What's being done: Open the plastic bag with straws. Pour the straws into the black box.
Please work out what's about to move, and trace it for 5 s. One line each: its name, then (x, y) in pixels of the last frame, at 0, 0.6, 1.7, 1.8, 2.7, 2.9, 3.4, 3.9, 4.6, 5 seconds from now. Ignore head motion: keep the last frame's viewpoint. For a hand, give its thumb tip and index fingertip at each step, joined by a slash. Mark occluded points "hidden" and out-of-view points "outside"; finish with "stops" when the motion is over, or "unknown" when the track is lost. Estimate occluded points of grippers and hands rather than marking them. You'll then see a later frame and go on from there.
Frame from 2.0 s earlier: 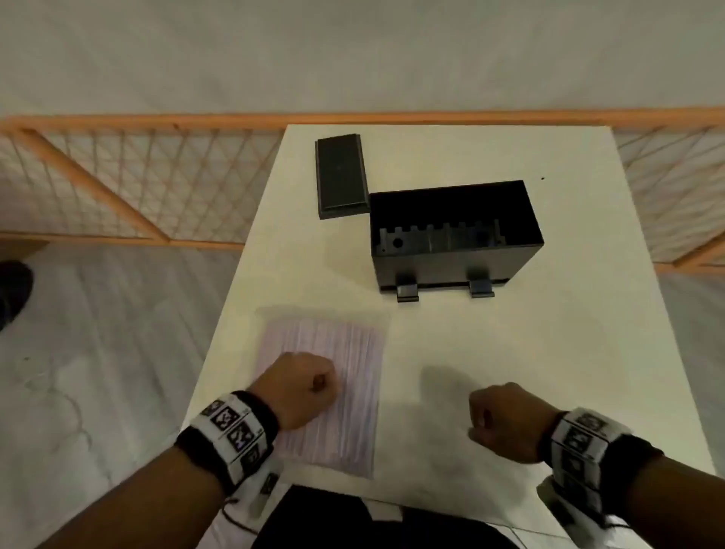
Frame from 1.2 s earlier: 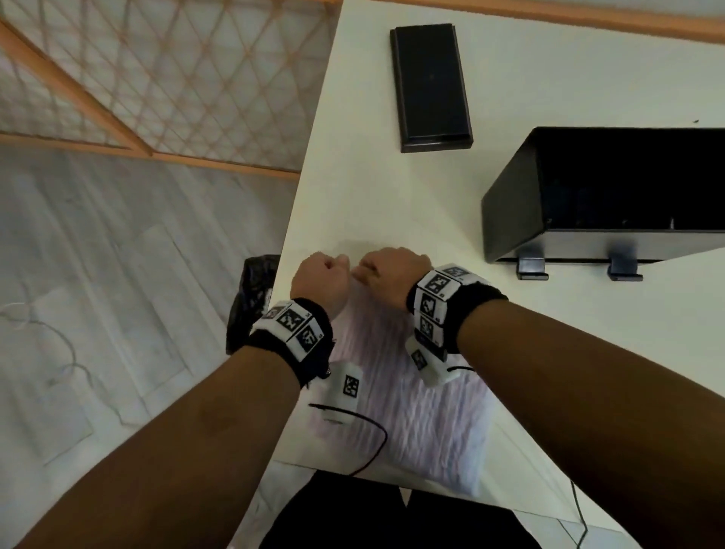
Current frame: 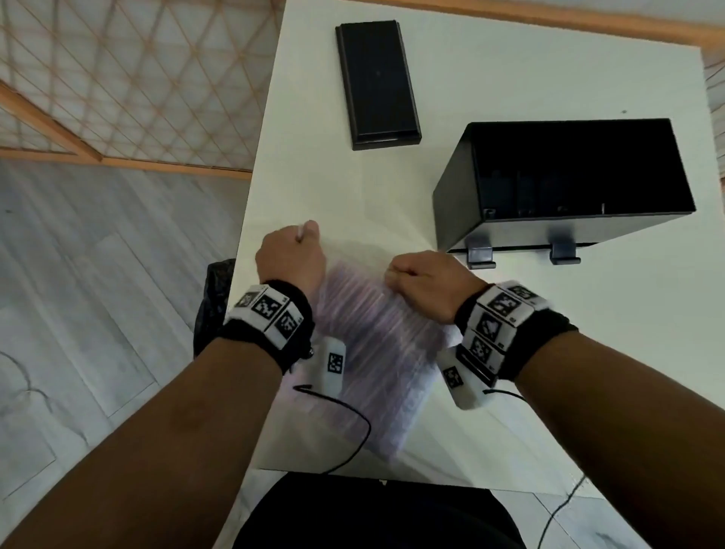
clear plastic bag: (362, 351) (392, 255) (398, 193) (419, 191) (594, 100) (644, 47) outside (643, 39) (683, 71) (687, 90)
bundle of striped straws: (362, 357) (391, 273) (404, 196) (425, 191) (597, 116) (660, 91) (658, 2) (644, 54) (651, 141) (650, 175)
left hand: (302, 217)/(307, 254) (346, 147)/(344, 184) (312, 171)/(370, 176) (374, 155)/(390, 158) outside/(577, 63) outside/(637, 40) (712, 22)/(568, 49) (603, 167)/(571, 75) (638, 178)/(566, 59) (658, 127)/(568, 38)
right hand: (387, 273)/(401, 292) (458, 276)/(462, 284) (428, 102)/(390, 153) (453, 79)/(414, 135) outside/(578, 60) outside/(584, 32) (608, 104)/outside (597, 156)/(636, 26) (624, 188)/(652, 68) (670, 133)/(674, 85)

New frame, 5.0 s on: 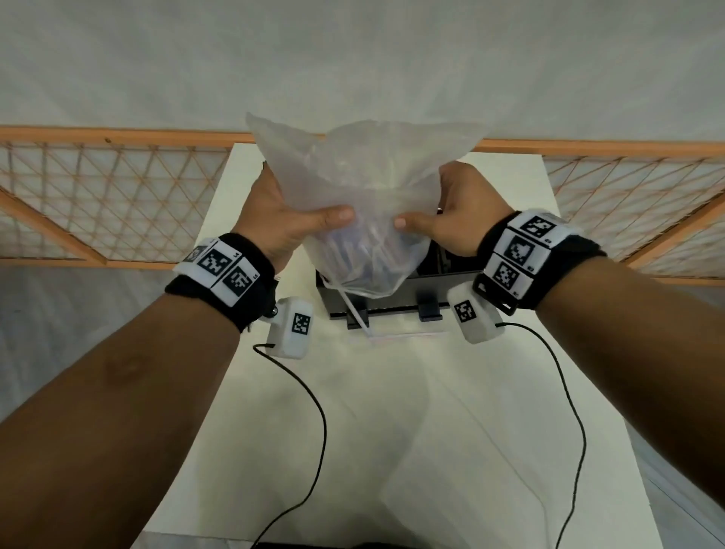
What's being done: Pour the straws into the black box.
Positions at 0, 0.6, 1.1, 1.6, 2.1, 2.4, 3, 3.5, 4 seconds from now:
clear plastic bag: (366, 198) (362, 194) (360, 192) (358, 195) (349, 176) (356, 188) (372, 194) (374, 143) (369, 49)
bundle of striped straws: (366, 247) (376, 243) (364, 241) (347, 226) (336, 211) (339, 225) (352, 231) (357, 221) (339, 231)
single striped straw: (353, 311) (364, 316) (357, 322) (349, 319) (340, 340) (329, 392) stops
left hand: (354, 219)/(327, 171) (362, 221)/(328, 195) (362, 225)/(346, 200) (364, 243)/(356, 197) (328, 159)/(331, 150) (360, 201)/(360, 179) (362, 208)/(364, 173) (342, 161)/(346, 144) (336, 144)/(324, 118)
right hand: (393, 220)/(399, 192) (392, 209)/(392, 184) (366, 233)/(365, 191) (361, 243)/(364, 206) (358, 204)/(370, 167) (348, 247)/(341, 198) (355, 234)/(375, 204) (407, 145)/(394, 169) (423, 77)/(395, 101)

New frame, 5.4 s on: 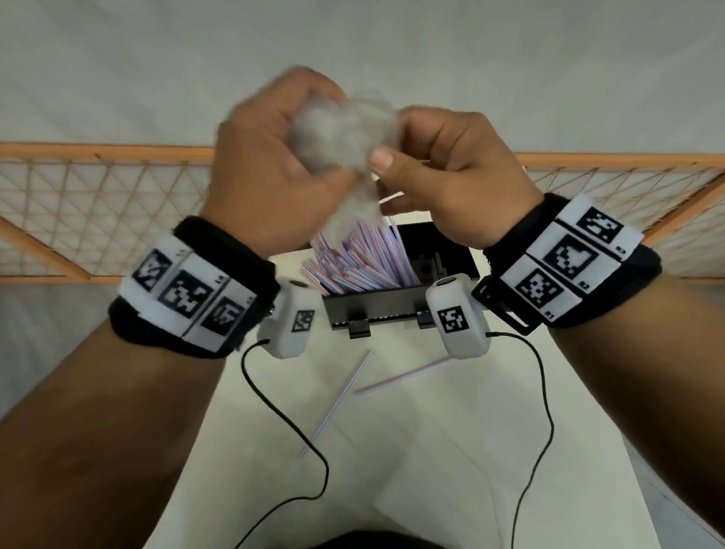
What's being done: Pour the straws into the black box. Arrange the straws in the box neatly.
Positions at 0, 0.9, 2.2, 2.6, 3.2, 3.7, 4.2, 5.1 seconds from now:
clear plastic bag: (346, 141) (253, 297) stops
black box: (399, 281) (399, 281) (399, 281) (399, 281) (405, 272) (406, 282) (406, 285) (412, 289)
single striped straw: (404, 376) (397, 383) (421, 218) (438, 240) (426, 214) (420, 234) (397, 250) (397, 250)
single striped straw: (336, 402) (336, 402) (368, 377) (398, 239) hidden hidden (419, 276) (422, 279)
pair of striped straws: (457, 313) (457, 313) (457, 313) (457, 313) (457, 313) (457, 313) (457, 313) (458, 340)
left hand: (353, 159)/(344, 105) (311, 335)/(289, 291) (358, 393)/(357, 385) (412, 251)/(400, 254) (406, 295)/(409, 295) (403, 307)/(411, 305) (409, 316)/(415, 316) (409, 319)/(416, 316)
right hand: (375, 155)/(371, 155) (424, 382)/(409, 374) (420, 229)/(426, 229) (441, 233)/(427, 231) (429, 245)/(436, 248) (423, 257)/(433, 260) (473, 286)/(484, 293) (449, 345)/(454, 356)

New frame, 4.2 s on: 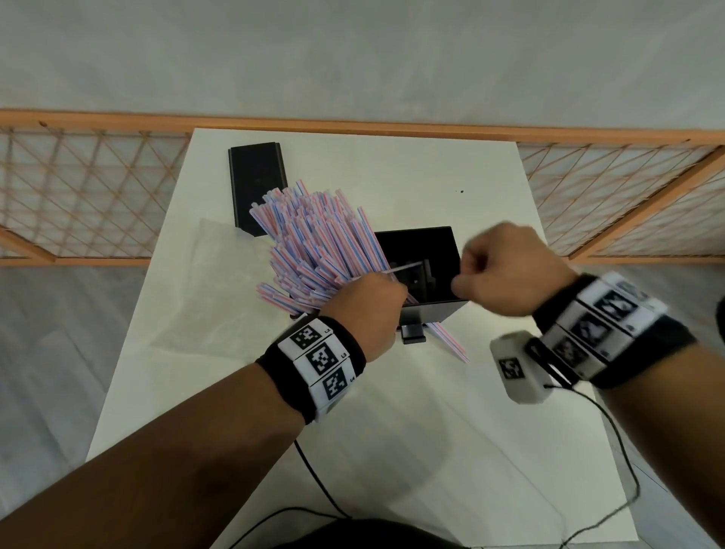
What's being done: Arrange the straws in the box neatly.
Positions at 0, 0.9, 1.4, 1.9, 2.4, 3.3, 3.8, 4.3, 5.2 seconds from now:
bundle of striped straws: (319, 246) (319, 246) (319, 246) (319, 246) (319, 246) (319, 246) (319, 252) (317, 249) (310, 262)
black box: (387, 277) (394, 281) (395, 282) (397, 285) (383, 289) (383, 289) (383, 289) (375, 288) (377, 305)
single striped straw: (402, 268) (404, 271) (405, 272) (396, 237) hidden hidden hidden hidden hidden
pair of striped straws: (449, 341) (443, 339) (448, 351) (441, 359) (415, 354) (399, 278) hidden hidden hidden
left hand: (391, 310)/(397, 311) (391, 313)/(399, 310) (391, 316)/(398, 307) (441, 302)/(421, 282) (449, 249)/(426, 257) (267, 222)/(226, 249) (334, 236)/(299, 259) (345, 255)/(330, 283) (328, 254)/(327, 281)
right hand: (461, 279)/(472, 286) (434, 334)/(439, 346) (438, 347)/(441, 351) (455, 374)/(454, 389) (424, 350)/(440, 363) (397, 279)/(412, 284) (381, 310)/(408, 296) (362, 303)/(386, 318) (375, 340)/(394, 338)

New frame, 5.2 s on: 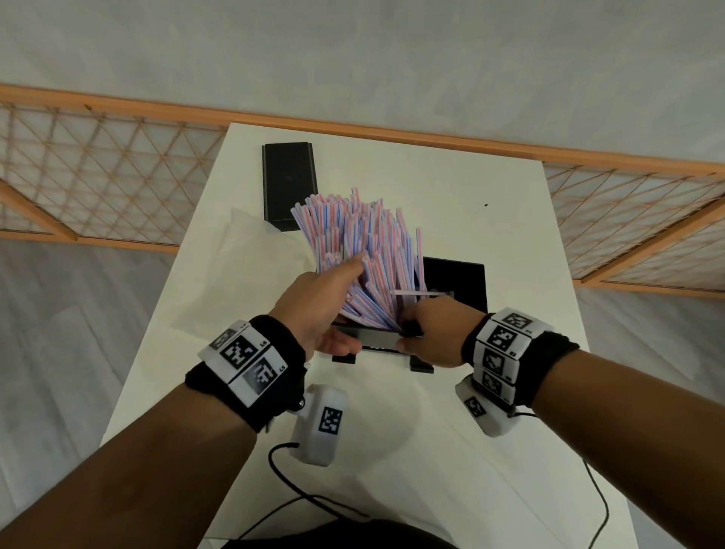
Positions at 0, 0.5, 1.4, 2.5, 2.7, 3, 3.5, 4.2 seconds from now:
bundle of striped straws: (359, 256) (370, 250) (354, 252) (365, 257) (362, 257) (359, 265) (357, 248) (377, 267)
left hand: (364, 252)/(358, 279) (350, 234)/(364, 280) (382, 257)/(372, 292) (377, 271)/(320, 255) (379, 269)/(317, 241) (355, 260)/(286, 225) (399, 321)/(400, 287) (383, 279)/(378, 259)
right hand: (398, 340)/(416, 340) (372, 316)/(409, 328) (388, 315)/(398, 323) (444, 299)/(467, 310) (435, 308)/(448, 321) (430, 304)/(437, 308) (422, 335)/(395, 317) (484, 255)/(486, 254)

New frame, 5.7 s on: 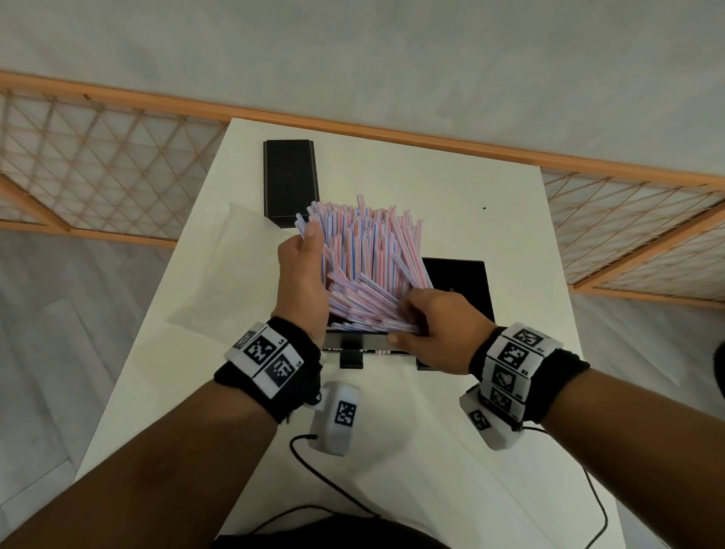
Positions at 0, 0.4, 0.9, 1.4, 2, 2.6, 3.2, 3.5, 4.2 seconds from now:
left hand: (322, 214)/(331, 241) (349, 261)/(319, 283) (346, 235)/(316, 254) (343, 238)/(305, 246) (386, 273)/(316, 245) (365, 259)/(318, 252) (390, 297)/(326, 253) (367, 292)/(326, 265) (364, 254)/(317, 259)
right hand: (389, 334)/(411, 326) (384, 342)/(400, 344) (381, 339)/(407, 338) (370, 348)/(395, 348) (365, 349)/(403, 348) (379, 317)/(389, 309) (390, 308)/(390, 280) (396, 333)/(424, 323) (372, 350)/(401, 348)

